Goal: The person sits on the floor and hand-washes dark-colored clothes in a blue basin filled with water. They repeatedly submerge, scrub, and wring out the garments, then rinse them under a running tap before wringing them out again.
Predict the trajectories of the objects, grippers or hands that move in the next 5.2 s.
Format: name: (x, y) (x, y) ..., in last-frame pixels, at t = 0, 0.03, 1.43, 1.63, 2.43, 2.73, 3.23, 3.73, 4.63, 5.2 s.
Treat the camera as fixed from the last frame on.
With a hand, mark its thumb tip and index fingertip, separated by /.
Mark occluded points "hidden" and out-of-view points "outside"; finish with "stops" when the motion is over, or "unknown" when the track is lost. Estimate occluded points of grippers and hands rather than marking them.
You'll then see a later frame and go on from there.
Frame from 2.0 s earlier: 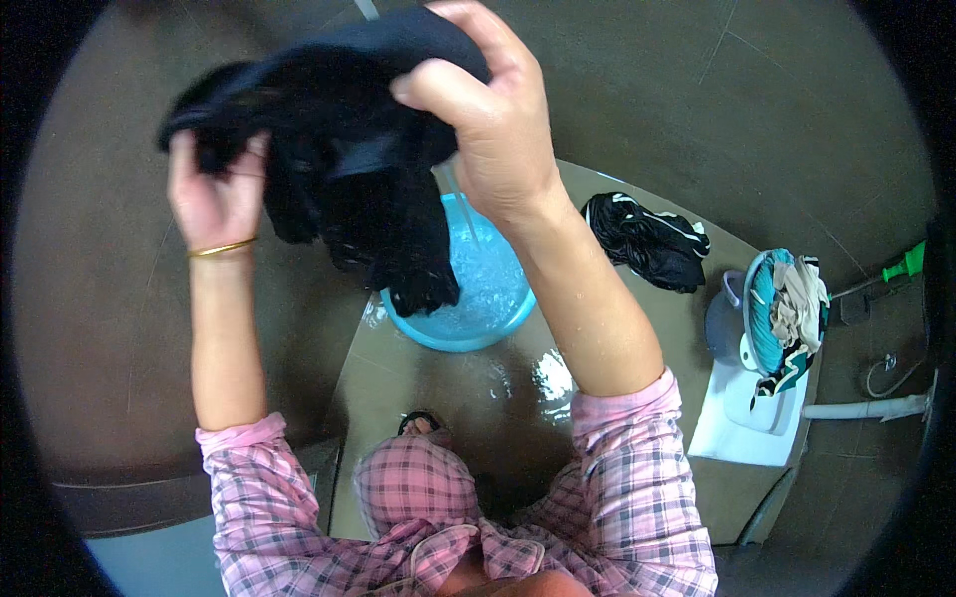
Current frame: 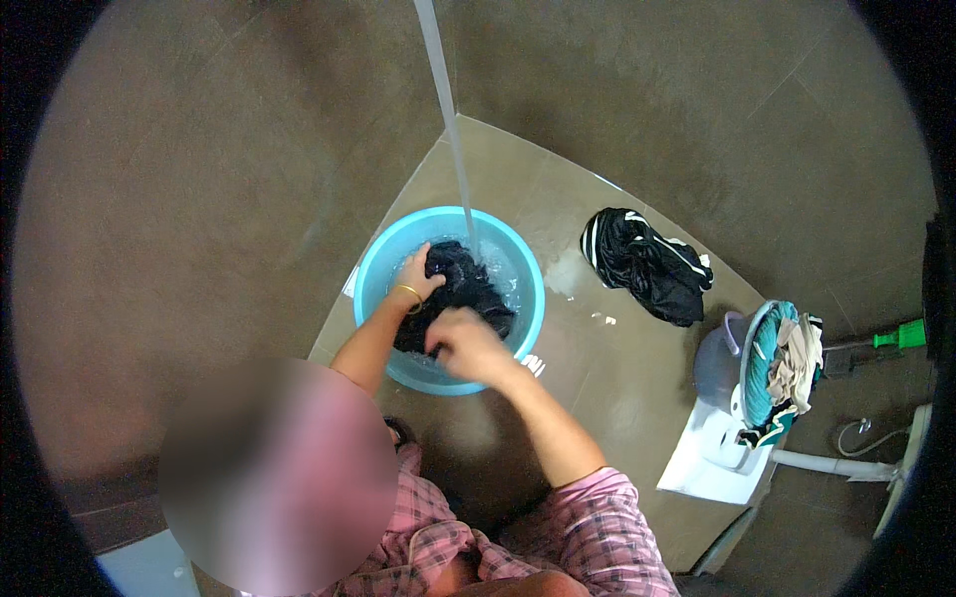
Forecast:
black garment: (457, 296) (458, 297) (449, 325) (446, 303) (362, 251) (403, 325) (454, 321) (438, 334) (441, 317) (459, 310)
left hand: (439, 280)/(425, 246) (445, 286)/(432, 253) (372, 334)/(379, 298) (345, 288)/(345, 259) (160, 165)/(221, 150) (337, 282)/(340, 249) (466, 277)/(475, 250) (455, 291)/(450, 262) (486, 327)/(508, 310) (475, 248)/(466, 248)
right hand: (454, 347)/(445, 342) (452, 367)/(442, 363) (528, 338)/(538, 328) (524, 286)/(532, 267) (311, 471)/(323, 301) (400, 362)/(386, 332) (484, 285)/(498, 259) (462, 303)/(483, 282) (532, 291)/(497, 280) (515, 284)/(502, 278)

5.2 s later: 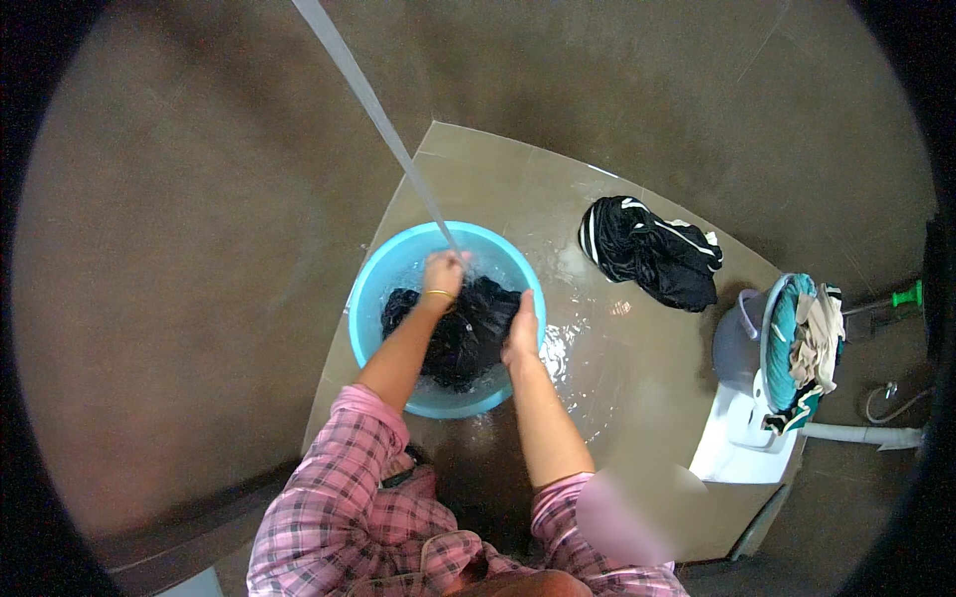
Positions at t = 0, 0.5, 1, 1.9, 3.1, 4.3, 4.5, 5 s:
black garment: (463, 328) (462, 348) (459, 334) (456, 333) (436, 334) (458, 335) stops
left hand: (471, 264)/(462, 264) (455, 298)/(444, 277) (499, 282)/(501, 279) (540, 372)/(543, 354) (532, 330)/(519, 325) (481, 279)/(468, 274) (450, 282)/(436, 260) (442, 284)/(433, 275)
right hand: (516, 296)/(502, 290) (498, 300)/(491, 301) (502, 298)/(489, 297) (514, 280)/(489, 283) (510, 299)/(492, 294) (496, 291)/(476, 295) (484, 282)/(498, 272) (486, 297)/(506, 293)

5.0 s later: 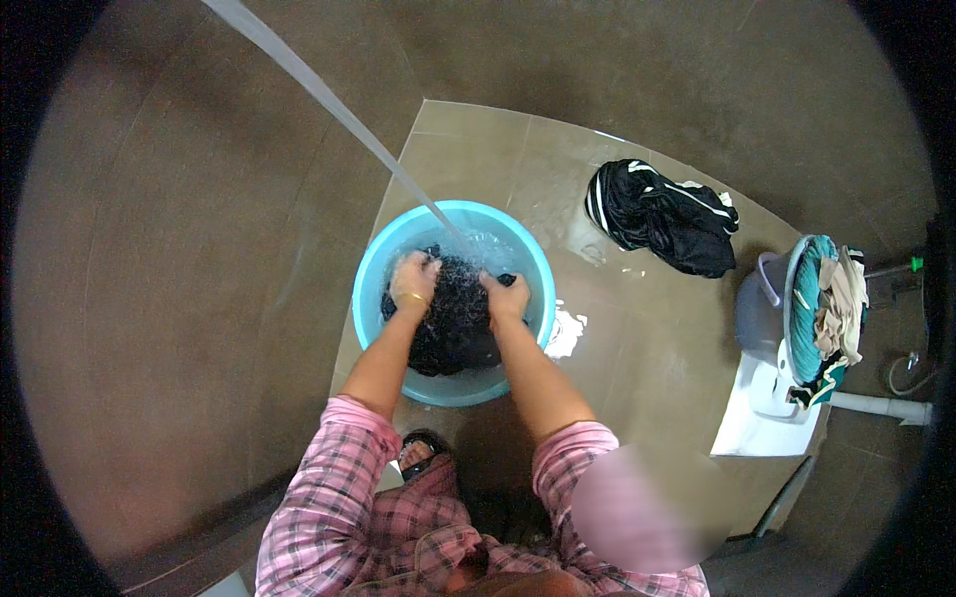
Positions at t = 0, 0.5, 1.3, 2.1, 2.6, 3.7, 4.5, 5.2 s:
black garment: (456, 316) (457, 327) (455, 329) (433, 193) (481, 265) (459, 298) (456, 244) (445, 293)
left hand: (435, 265)/(425, 256) (456, 317)/(443, 284) (449, 312)/(441, 281) (462, 319)/(452, 292) (342, 302)/(345, 262) (434, 356)/(434, 306) (303, 295)/(288, 250) (454, 347)/(434, 305)
right hand: (482, 273)/(503, 266) (482, 318)/(482, 304) (473, 322)/(475, 278) (442, 282)/(421, 196) (633, 166)/(605, 146) (493, 347)/(474, 330) (630, 161)/(600, 121) (483, 318)/(484, 296)

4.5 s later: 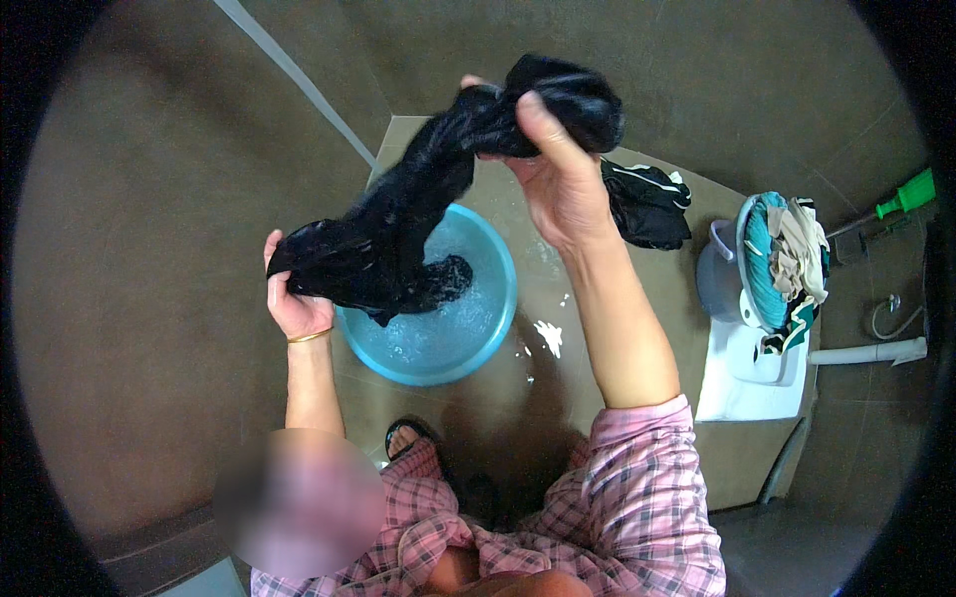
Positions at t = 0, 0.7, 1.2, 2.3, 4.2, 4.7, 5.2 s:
black garment: (418, 201) (423, 287) (430, 279) (428, 286) (440, 311) (439, 269) (426, 289)
left hand: (296, 268)/(284, 231) (435, 337)/(413, 300) (422, 324)/(405, 261) (411, 272)/(385, 250) (427, 303)/(423, 283) (489, 322)/(483, 282) (411, 233)/(404, 234)
right hand: (521, 110)/(504, 92) (459, 307)/(459, 288) (435, 267)/(424, 237) (454, 252)/(467, 247) (446, 282)/(445, 269) (471, 223)/(428, 249) (442, 246)/(444, 245)

